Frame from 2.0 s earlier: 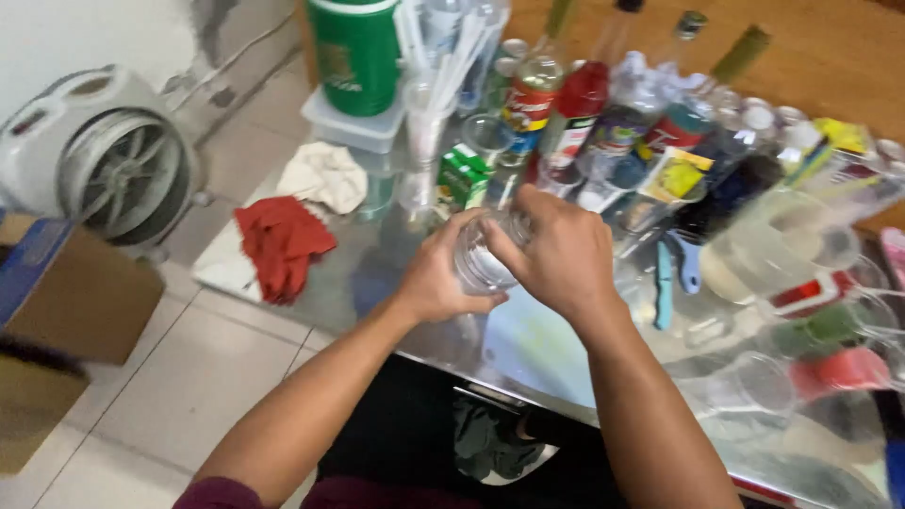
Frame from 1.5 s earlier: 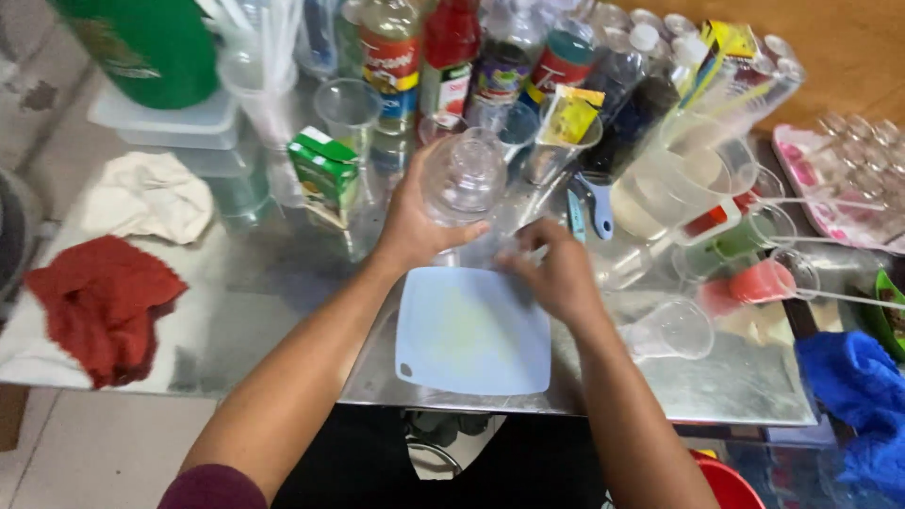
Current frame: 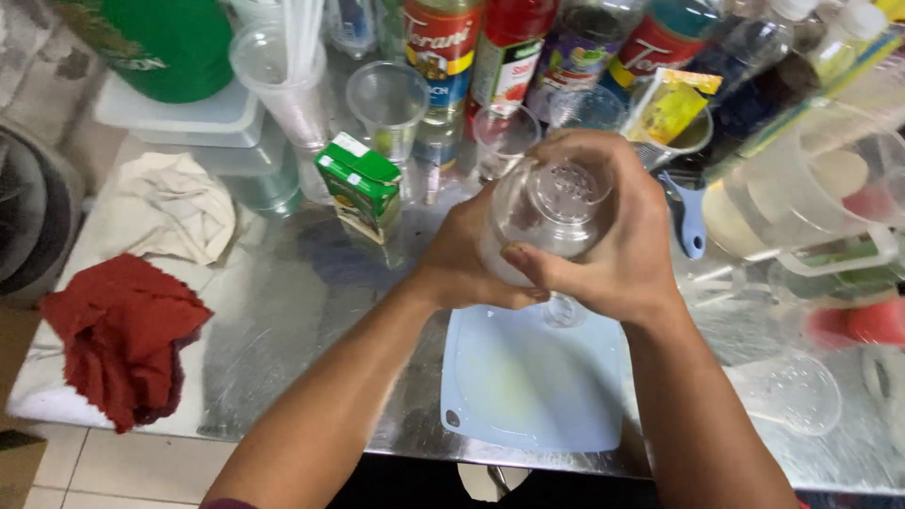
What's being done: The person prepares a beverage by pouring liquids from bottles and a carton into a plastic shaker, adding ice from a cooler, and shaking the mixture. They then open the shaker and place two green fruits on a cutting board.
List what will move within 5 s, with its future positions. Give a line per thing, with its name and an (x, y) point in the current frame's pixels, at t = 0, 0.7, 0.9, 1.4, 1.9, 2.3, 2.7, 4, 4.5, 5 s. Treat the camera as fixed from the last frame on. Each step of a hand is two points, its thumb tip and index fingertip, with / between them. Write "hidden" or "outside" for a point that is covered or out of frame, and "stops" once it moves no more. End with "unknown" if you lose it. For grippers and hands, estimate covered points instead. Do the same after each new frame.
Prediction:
clear plastic shaker cup: (520, 247) (528, 266) (527, 358) (504, 196) (504, 197) (503, 202) (508, 205) (521, 213) (529, 226) (529, 226)
clear domed shaker lid: (557, 202) (570, 222) (611, 252) (663, 243) (585, 306) (645, 243) stops
Torani peach syrup bottle: (443, 45) (443, 45) (443, 45) (443, 45) (443, 45) (443, 45) (443, 45) (430, 11) (440, 108) (455, 261)
left hand: (543, 291)/(540, 188) (537, 321)/(556, 223) (490, 364)/(580, 321) (539, 253)/(491, 155) (541, 249)/(493, 162) (541, 253)/(497, 167) (532, 268)/(500, 187) (541, 268)/(497, 173) (521, 283)/(452, 162) (505, 397)/(417, 220)
right hand: (514, 240)/(549, 156) (527, 259)/(560, 176) (642, 317)/(574, 200) (629, 272)/(718, 184) (544, 345)/(613, 252) (601, 272)/(692, 217) (645, 198)/(745, 135) outside unknown

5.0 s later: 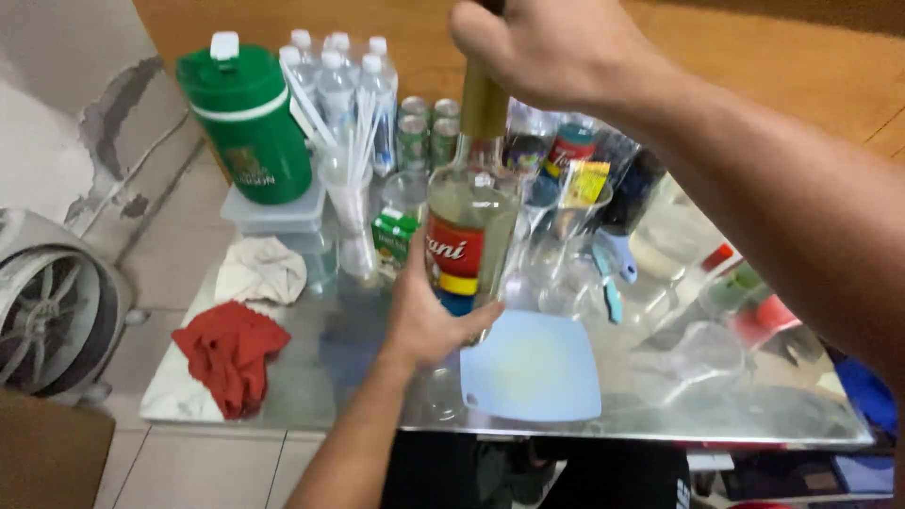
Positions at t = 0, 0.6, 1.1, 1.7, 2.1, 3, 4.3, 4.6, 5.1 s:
Torani peach syrup bottle: (464, 240) (427, 346) (405, 336) (381, 322) (371, 321) (386, 323) (419, 319) (425, 315) (429, 315)
gold bottle cap: hidden (539, 151) (477, 346) (460, 349) (454, 347) (458, 347) (427, 212) (418, 209) (437, 198)
left hand: (498, 306)/(442, 227) (425, 397)/(446, 348) (426, 378)/(433, 343) (413, 352)/(409, 330) (393, 338)/(395, 325) (418, 356)/(418, 319) (446, 360)/(417, 294) (449, 360)/(418, 293) (449, 377)/(379, 312)
right hand: (467, 38)/(497, 65) (542, 158)/(520, 145) (478, 344)/(473, 295) (457, 343)/(468, 292) (454, 341)/(464, 288) (455, 338)/(469, 288) (432, 236)/(412, 221) (390, 218)/(456, 200) (405, 225)/(434, 208)

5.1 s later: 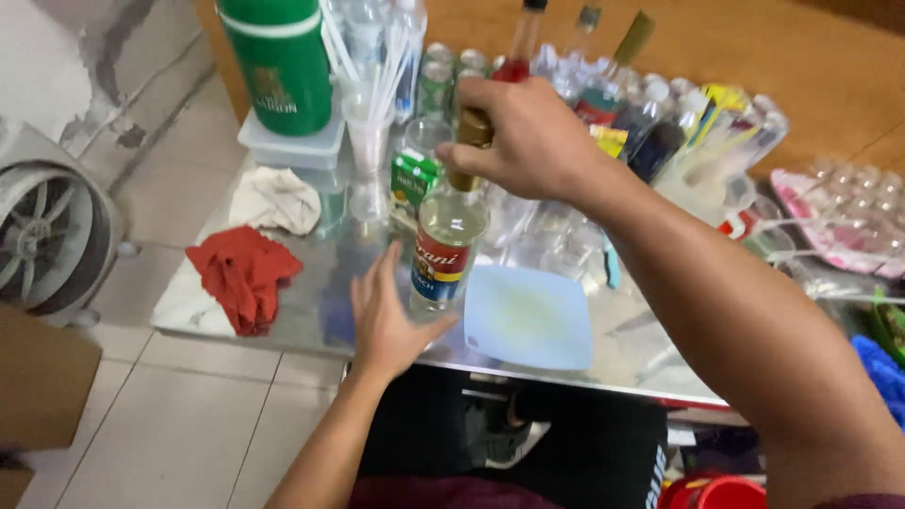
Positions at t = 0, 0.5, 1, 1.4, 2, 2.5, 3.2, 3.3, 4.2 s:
Torani peach syrup bottle: (445, 247) outside (467, 37) (474, 49) (484, 68) stops
green condensed milk carton: (413, 187) (413, 187) (413, 187) (413, 187) (413, 187) (418, 169) (500, 110) (501, 106) (513, 101)
left hand: (456, 311)/(394, 243) (410, 300)/(390, 277) (408, 299)/(396, 280) (407, 298)/(396, 282) (418, 298)/(400, 278) (440, 199)/(399, 156) (486, 101)/(516, 92) (478, 95)/(518, 92) (507, 84)/(531, 97)
right hand: (440, 145)/(471, 131) outside (451, 59)/(459, 44) unknown

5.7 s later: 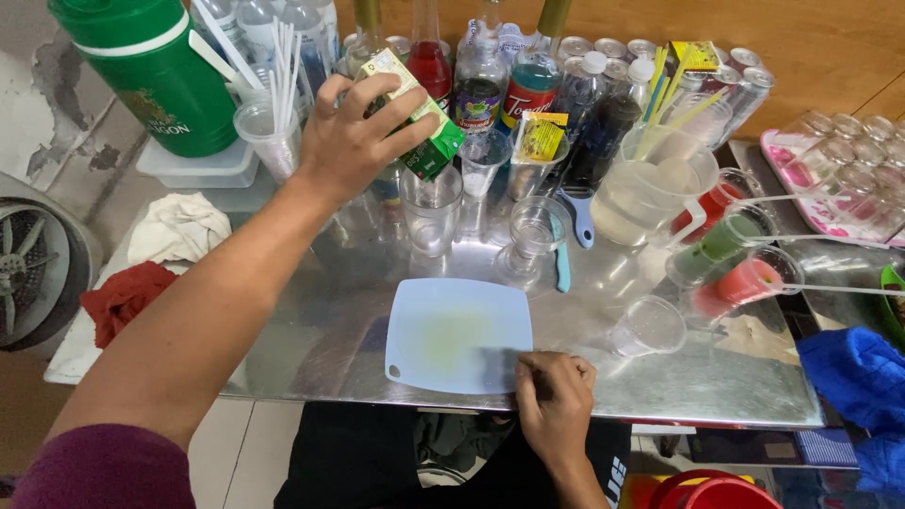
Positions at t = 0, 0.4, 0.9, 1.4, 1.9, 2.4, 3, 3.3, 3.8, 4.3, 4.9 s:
green condensed milk carton: (407, 116) (411, 120) (415, 127) (387, 145) (382, 156) (339, 188) (285, 205) stops
yellow sachet with white clip: (542, 137) (542, 137) (542, 137) (542, 137) (542, 137) (542, 137) (536, 144) (541, 113) (453, 128) (409, 151) (424, 163)
left hand: (401, 98)/(430, 116) (407, 103)/(433, 129) (410, 115)/(436, 133) (391, 175)/(381, 113) (402, 176)/(387, 131) (360, 197)/(342, 172) (335, 261)/(254, 216) (278, 240)/(225, 223) (420, 143)/(412, 114) (396, 134)/(395, 127) (423, 153)/(420, 145)
right hand: (522, 366)/(521, 362) (522, 366)/(522, 363) (521, 366)/(521, 363) (517, 365)/(517, 360) (512, 364)/(511, 361) (563, 223)/(573, 209) (532, 124)/(528, 124) (543, 86)/(539, 97) (451, 77)/(459, 86) (434, 161)/(429, 130) (451, 171)/(453, 157)

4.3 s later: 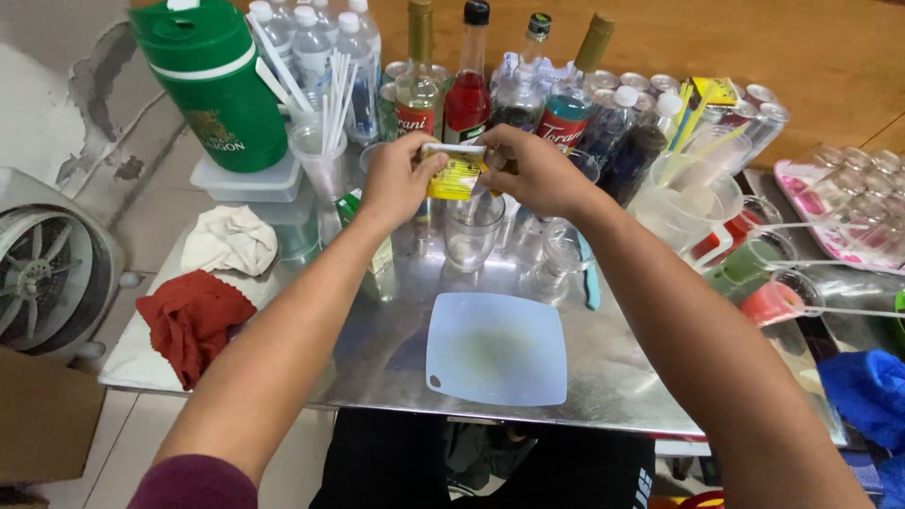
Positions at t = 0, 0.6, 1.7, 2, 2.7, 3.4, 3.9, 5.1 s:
yellow sachet with white clip: (455, 171) (468, 183) (466, 188) (464, 188) (469, 188) (467, 188) (479, 155) (563, 165)
left hand: (447, 156)/(444, 149) (472, 173)/(469, 166) (469, 175)/(464, 169) (469, 173)/(464, 169) (474, 174)/(471, 169) (471, 178)/(468, 171) (470, 157)/(459, 147) (442, 326)/(421, 293)
right hand: (484, 181)/(479, 153) (496, 191)/(498, 178) (491, 190)/(493, 179) (493, 187)/(493, 174) (496, 184)/(495, 168) (494, 191)/(495, 179) (501, 166)/(504, 139) unknown

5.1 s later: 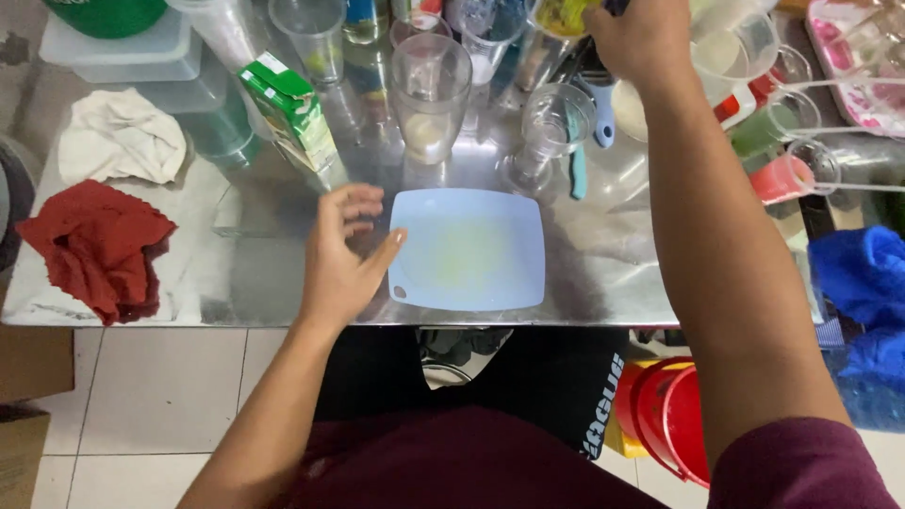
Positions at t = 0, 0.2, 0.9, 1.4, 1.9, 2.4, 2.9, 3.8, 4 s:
clear plastic shaker cup: (430, 99) (430, 99) (455, 109) (458, 113) (453, 110) (453, 110) (452, 107) (438, 120) (424, 107)
clear domed shaker lid: (556, 120) (556, 120) (556, 120) (556, 120) (556, 120) (556, 120) (539, 114) (457, 50) (445, 56)
empty clear plastic cup: (708, 237) (708, 237) (708, 237) (669, 239) (662, 205) (643, 185) stops
left hand: (400, 231)/(371, 192) (428, 180)/(363, 125) (492, 156)/(436, 70) (483, 161)/(447, 68) (479, 170)/(421, 77) (474, 168)/(424, 69) (469, 162)/(424, 59) (469, 162)/(417, 62) (467, 143)/(419, 48)

